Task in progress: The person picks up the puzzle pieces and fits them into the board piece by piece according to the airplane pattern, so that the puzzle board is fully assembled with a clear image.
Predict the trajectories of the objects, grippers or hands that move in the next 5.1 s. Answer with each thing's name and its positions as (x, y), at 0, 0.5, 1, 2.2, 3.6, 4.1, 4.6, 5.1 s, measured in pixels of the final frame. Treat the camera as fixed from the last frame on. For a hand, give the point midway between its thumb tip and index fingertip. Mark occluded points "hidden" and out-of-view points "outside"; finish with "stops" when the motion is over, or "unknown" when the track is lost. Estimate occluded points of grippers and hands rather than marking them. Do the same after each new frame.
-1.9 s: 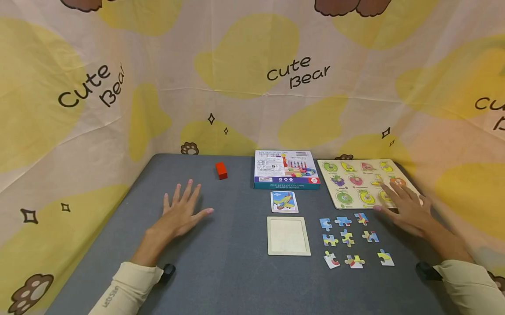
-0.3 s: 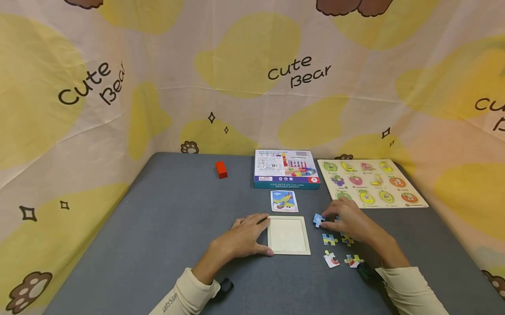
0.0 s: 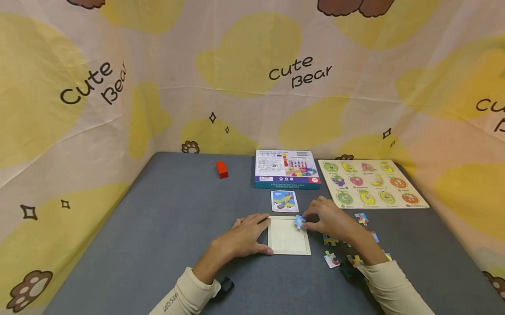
blue sky corner puzzle piece with cloud: (300, 222) (277, 224) stops
blue sky edge puzzle piece: (342, 221) (342, 221) (342, 221) (342, 221) (342, 221) (342, 221) (342, 220) (322, 216)
right hand: (300, 224) (278, 226) (276, 226) (276, 224) (340, 222) (341, 224) (342, 224) (322, 221)

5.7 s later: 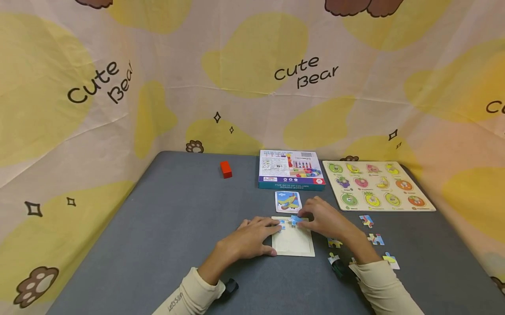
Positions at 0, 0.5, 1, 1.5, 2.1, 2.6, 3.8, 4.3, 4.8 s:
right hand: (296, 223) (288, 227) (287, 227) (286, 227) (298, 222) (334, 219) (365, 222) (367, 226) (354, 226)

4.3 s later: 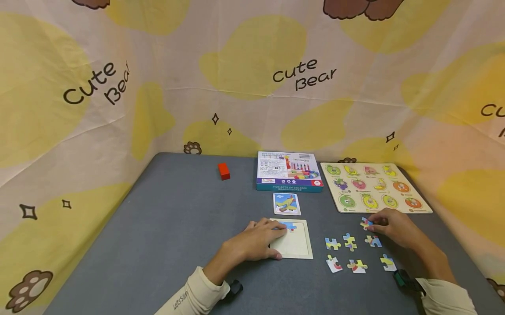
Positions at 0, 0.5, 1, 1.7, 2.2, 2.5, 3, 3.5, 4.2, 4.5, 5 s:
blue corner puzzle piece with red airplane tail: (367, 224) (355, 224) (327, 224) (300, 227) stops
right hand: (365, 228) (352, 228) (325, 227) (300, 229) (298, 230) (298, 230) (297, 230) (297, 230) (321, 240) (326, 245) (330, 247)

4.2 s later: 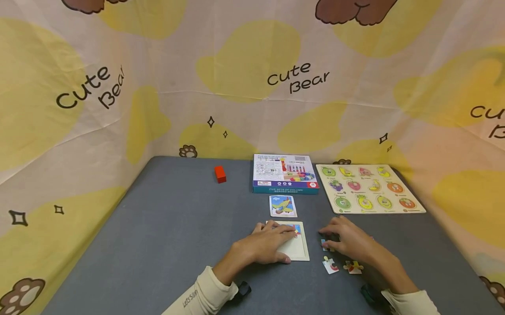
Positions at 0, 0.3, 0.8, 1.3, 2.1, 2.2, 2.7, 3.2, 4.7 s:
blue and yellow edge puzzle piece: (326, 245) (327, 244) (328, 244) (327, 244) (299, 240) (295, 239) (280, 239) (275, 241) (274, 241)
left hand: (292, 248) (291, 248) (288, 244) (270, 243) (269, 243) unknown
right hand: (317, 241) (322, 247) (326, 248) (325, 249) (298, 243) (294, 242) (281, 242) (275, 243) (276, 243)

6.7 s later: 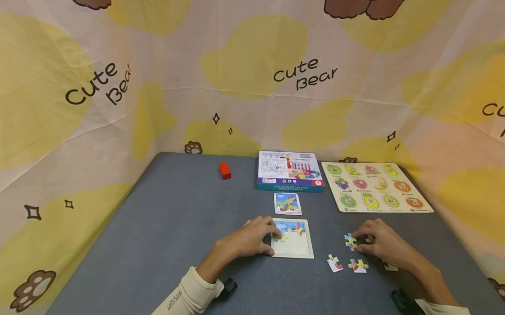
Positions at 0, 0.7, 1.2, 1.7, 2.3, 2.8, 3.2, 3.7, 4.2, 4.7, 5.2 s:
yellow airplane body center puzzle piece: (350, 241) (349, 240) (335, 236) (315, 233) (294, 237) stops
right hand: (350, 245) (349, 245) (335, 241) (314, 237) (295, 238) (290, 238) (288, 239) (289, 238) (296, 235) (328, 234) (362, 239)

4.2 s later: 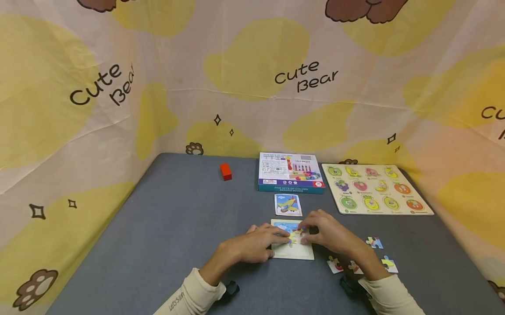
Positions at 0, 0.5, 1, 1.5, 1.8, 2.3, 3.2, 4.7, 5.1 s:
blue, yellow and red edge puzzle piece: (374, 242) (374, 242) (374, 242) (374, 242) (374, 242) (373, 242) (337, 236) (300, 237) (300, 236)
right hand: (297, 236) (328, 235) (362, 240) (375, 246) (375, 245) (375, 246) (337, 241) (298, 239) (297, 239)

